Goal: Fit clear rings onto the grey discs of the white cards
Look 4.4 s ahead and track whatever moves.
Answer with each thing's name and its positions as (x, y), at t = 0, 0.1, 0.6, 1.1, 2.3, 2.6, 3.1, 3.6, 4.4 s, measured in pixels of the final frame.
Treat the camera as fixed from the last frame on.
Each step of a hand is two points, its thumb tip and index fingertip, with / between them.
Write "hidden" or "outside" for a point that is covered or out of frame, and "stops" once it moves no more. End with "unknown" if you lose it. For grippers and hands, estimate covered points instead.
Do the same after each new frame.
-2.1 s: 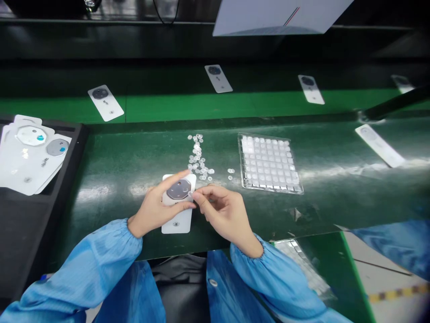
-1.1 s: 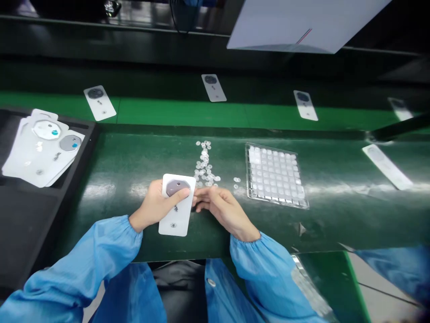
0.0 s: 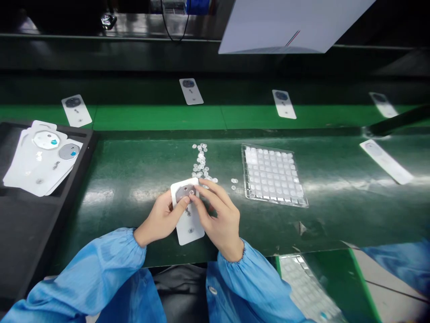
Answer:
white card with grey disc: (188, 212) (188, 211) (188, 217) (187, 215) (61, 103) stops
white card with grey disc: (191, 92) (191, 92) (191, 92) (191, 92) (151, 86) (183, 177) (168, 220) (171, 220) (183, 214)
left hand: (192, 198)/(193, 195) (193, 198)/(193, 195) (198, 205)/(194, 200) (198, 208)/(198, 203) (168, 78)/(163, 77) (180, 171)/(178, 155) (181, 192)/(175, 180) (174, 191)/(177, 181) (178, 187)/(174, 174)
right hand: (196, 197)/(191, 190) (196, 198)/(193, 188) (195, 206)/(197, 206) (193, 211)/(199, 212) (200, 195)/(195, 201) (191, 179)/(183, 174) (188, 197)/(176, 191) (184, 195)/(176, 196) (319, 247)/(313, 238)

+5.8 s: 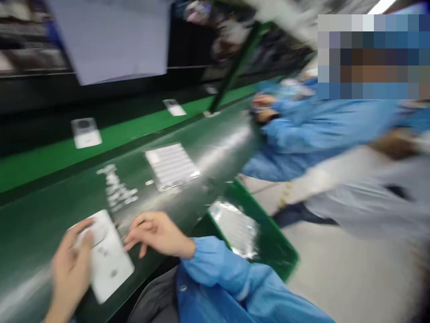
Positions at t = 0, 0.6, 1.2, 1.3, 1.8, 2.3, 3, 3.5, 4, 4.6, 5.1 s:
white card with grey disc: (104, 256) (103, 280) (101, 266) (101, 266) (105, 261) (105, 261) (86, 264) outside hidden hidden hidden
white card with grey disc: (86, 133) (86, 133) (86, 133) (86, 133) (86, 133) (86, 133) (86, 133) (86, 133) (88, 190) (90, 249) (94, 259)
left hand: (104, 226)/(108, 221) (112, 242)/(120, 242) (115, 245)/(115, 233) (115, 245)/(116, 235) (114, 245)/(106, 222) (110, 245)/(71, 221) (84, 233)/(86, 222) unknown
right hand: (128, 239)/(130, 236) (112, 243)/(108, 242) (109, 242)/(113, 247) (108, 243)/(114, 248) (109, 238)/(113, 242) (110, 236)/(113, 241) (122, 226)/(109, 236) (122, 221)/(112, 237) (110, 225)/(104, 225) (102, 253)/(108, 261) (108, 230)/(88, 231)

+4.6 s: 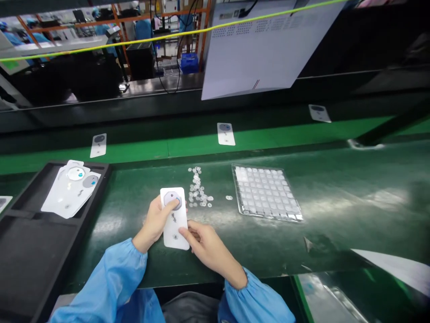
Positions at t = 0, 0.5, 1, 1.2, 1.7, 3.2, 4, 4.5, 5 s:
white card with grey disc: (175, 218) (175, 227) (178, 227) (179, 226) (178, 231) (190, 230) (367, 260) (367, 263) (384, 265)
left hand: (181, 200)/(178, 199) (186, 209)/(184, 208) (181, 208)/(187, 206) (182, 208)/(185, 209) (186, 207)/(183, 197) (199, 217)/(191, 198) (405, 248)/(361, 186) (408, 252)/(359, 188) (427, 255)/(365, 188)
right hand: (182, 227)/(181, 236) (191, 213)/(178, 205) (188, 209)/(183, 211) (195, 202)/(195, 206) (370, 310)/(365, 317) (230, 217)/(228, 224) outside outside outside

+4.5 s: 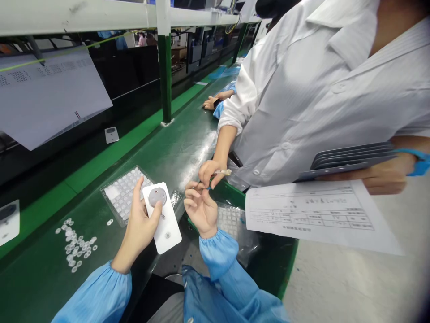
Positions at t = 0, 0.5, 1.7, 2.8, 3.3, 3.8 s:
white card with grey disc: (162, 218) (165, 214) (101, 265) (69, 321) outside outside
left hand: (163, 200)/(142, 178) (165, 198)/(142, 176) (90, 248)/(101, 237) unknown
right hand: (200, 187)/(204, 187) (201, 180)/(205, 183) (112, 279)/(122, 284) outside outside (112, 233)/(112, 231)

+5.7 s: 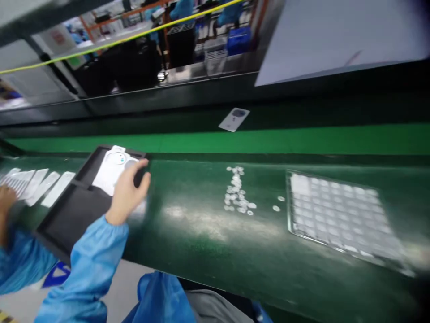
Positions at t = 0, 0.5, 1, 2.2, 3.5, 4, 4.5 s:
white card with grey disc: (118, 176) (116, 164) (99, 172) (224, 206) (238, 176) (250, 192) (215, 225)
white card with grey disc: (234, 119) (234, 119) (234, 119) (197, 122) hidden hidden (105, 179)
left hand: (149, 178)/(146, 166) (118, 163)/(109, 158) (98, 171)/(93, 172) (195, 133)/(189, 124) unknown

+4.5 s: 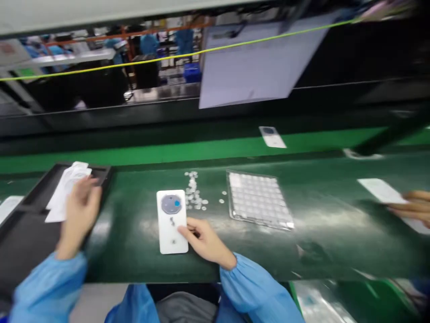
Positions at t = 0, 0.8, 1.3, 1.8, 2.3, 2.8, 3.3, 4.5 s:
white card with grey disc: (172, 222) (169, 221) (170, 224) (171, 228) (171, 227) (172, 228) (171, 225) (171, 237)
small clear ring: (221, 201) (221, 201) (221, 201) (221, 201) (221, 201) (221, 200) (202, 209) (186, 218)
left hand: (117, 184)/(111, 175) (179, 204)/(177, 204) (172, 205)/(178, 211) (173, 205)/(178, 210) (174, 203)/(181, 207) (174, 202)/(180, 205) (175, 209)/(179, 199) (184, 220)/(187, 221)
right hand: (177, 227)/(171, 231) (189, 212)/(184, 210) (181, 211)/(173, 205) (181, 209)/(178, 210) (348, 308)/(357, 322) (219, 201)/(221, 201) (203, 208)/(202, 208) (188, 221)/(182, 218)

